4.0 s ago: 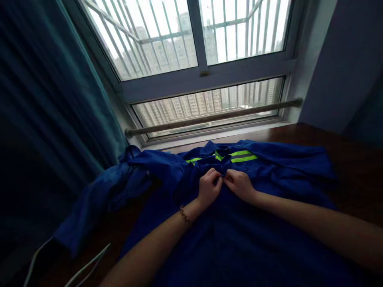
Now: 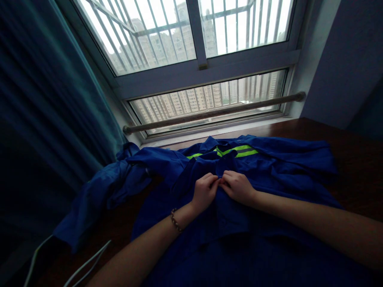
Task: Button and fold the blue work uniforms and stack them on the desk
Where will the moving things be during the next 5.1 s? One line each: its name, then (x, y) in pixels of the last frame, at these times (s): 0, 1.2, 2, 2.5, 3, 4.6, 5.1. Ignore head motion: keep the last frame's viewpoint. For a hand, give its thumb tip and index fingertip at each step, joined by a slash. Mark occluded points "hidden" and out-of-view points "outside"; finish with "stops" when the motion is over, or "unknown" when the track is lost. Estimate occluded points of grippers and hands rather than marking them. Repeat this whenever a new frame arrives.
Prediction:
dark blue work jacket with reflective stripes: (231, 207) (231, 208) (232, 210) (233, 209) (233, 208) (234, 206) (226, 195)
left hand: (219, 179)/(221, 185) (233, 219)/(219, 217) (217, 191)/(216, 194) stops
right hand: (222, 183)/(225, 185) (236, 158)/(232, 160) (219, 200)/(213, 198) (219, 195)/(220, 199) (219, 194)/(222, 196) (246, 151)/(250, 153) (218, 181)/(208, 177)

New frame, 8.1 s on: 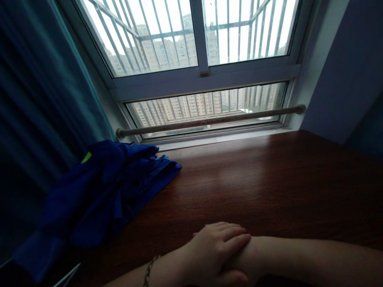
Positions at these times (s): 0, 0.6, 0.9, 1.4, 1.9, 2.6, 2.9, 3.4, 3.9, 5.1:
right hand: outside/(196, 252) outside/(203, 270) outside/(206, 272) outside/(201, 266) outside/(199, 252) (214, 286)/(204, 268) outside/(204, 268) outside/(204, 267) outside/(204, 266) outside/(203, 265)

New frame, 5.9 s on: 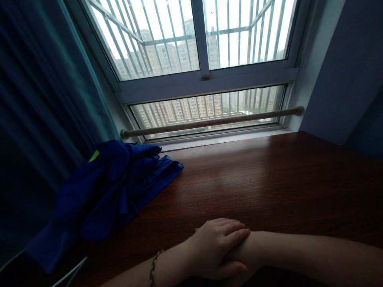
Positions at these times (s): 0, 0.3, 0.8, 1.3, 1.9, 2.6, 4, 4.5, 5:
dark blue work jacket with reflective stripes: (114, 184) (114, 184) (114, 184) (114, 184) (114, 184) (114, 184) (149, 204) (168, 192) (235, 176)
left hand: (248, 280)/(255, 235) (249, 280)/(254, 235) (249, 280)/(255, 235) (249, 280)/(255, 236) (249, 280)/(255, 235) (176, 181)/(174, 172) outside (242, 268)/(251, 244) (209, 199)/(206, 177)
right hand: outside/(201, 248) (217, 284)/(204, 257) (214, 275)/(205, 261) (214, 275)/(205, 259) (215, 277)/(206, 261) outside/(192, 250) (212, 235)/(200, 207) (240, 175)/(243, 171) (272, 163)/(278, 163)

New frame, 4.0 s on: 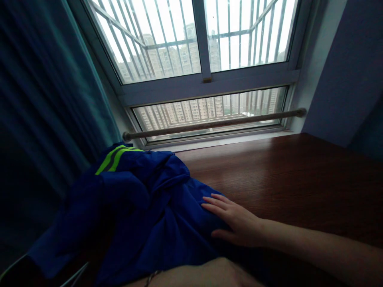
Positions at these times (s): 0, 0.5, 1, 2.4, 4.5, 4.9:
dark blue work jacket with reflective stripes: (153, 209) (170, 195) (239, 179) (245, 212) outside (254, 246)
left hand: outside (247, 276)/(256, 250) (211, 203)/(209, 180) (182, 197)/(180, 173) (249, 281)/(255, 255) (233, 231)/(230, 205)
right hand: (216, 240)/(203, 211) (243, 177)/(245, 174) (276, 165)/(282, 165) (252, 173)/(249, 161) (357, 232)/(332, 203) (280, 173)/(280, 173)

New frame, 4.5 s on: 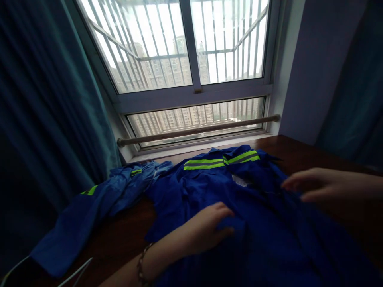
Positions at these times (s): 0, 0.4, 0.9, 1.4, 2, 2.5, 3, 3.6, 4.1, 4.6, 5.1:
dark blue work jacket with reflective stripes: (239, 214) (236, 214) (236, 212) (236, 211) (230, 207) (229, 200) stops
left hand: (233, 232)/(238, 218) (223, 211)/(221, 193) (237, 251)/(236, 211) (240, 277)/(237, 220) (224, 166)/(221, 165) (219, 167)/(218, 162) (220, 169)/(220, 164) (225, 165)/(225, 169) (222, 166)/(222, 168) (223, 169)/(227, 167) (226, 171)/(228, 168)
right hand: (303, 196)/(292, 181) (259, 165)/(260, 166) (261, 170)/(264, 159) (254, 219)/(242, 207) (227, 157)/(231, 159) (217, 163)/(220, 158) (219, 167)/(219, 168) (226, 162)/(223, 167) (224, 165)/(222, 170) (223, 167)/(225, 168) (227, 162)/(226, 162)

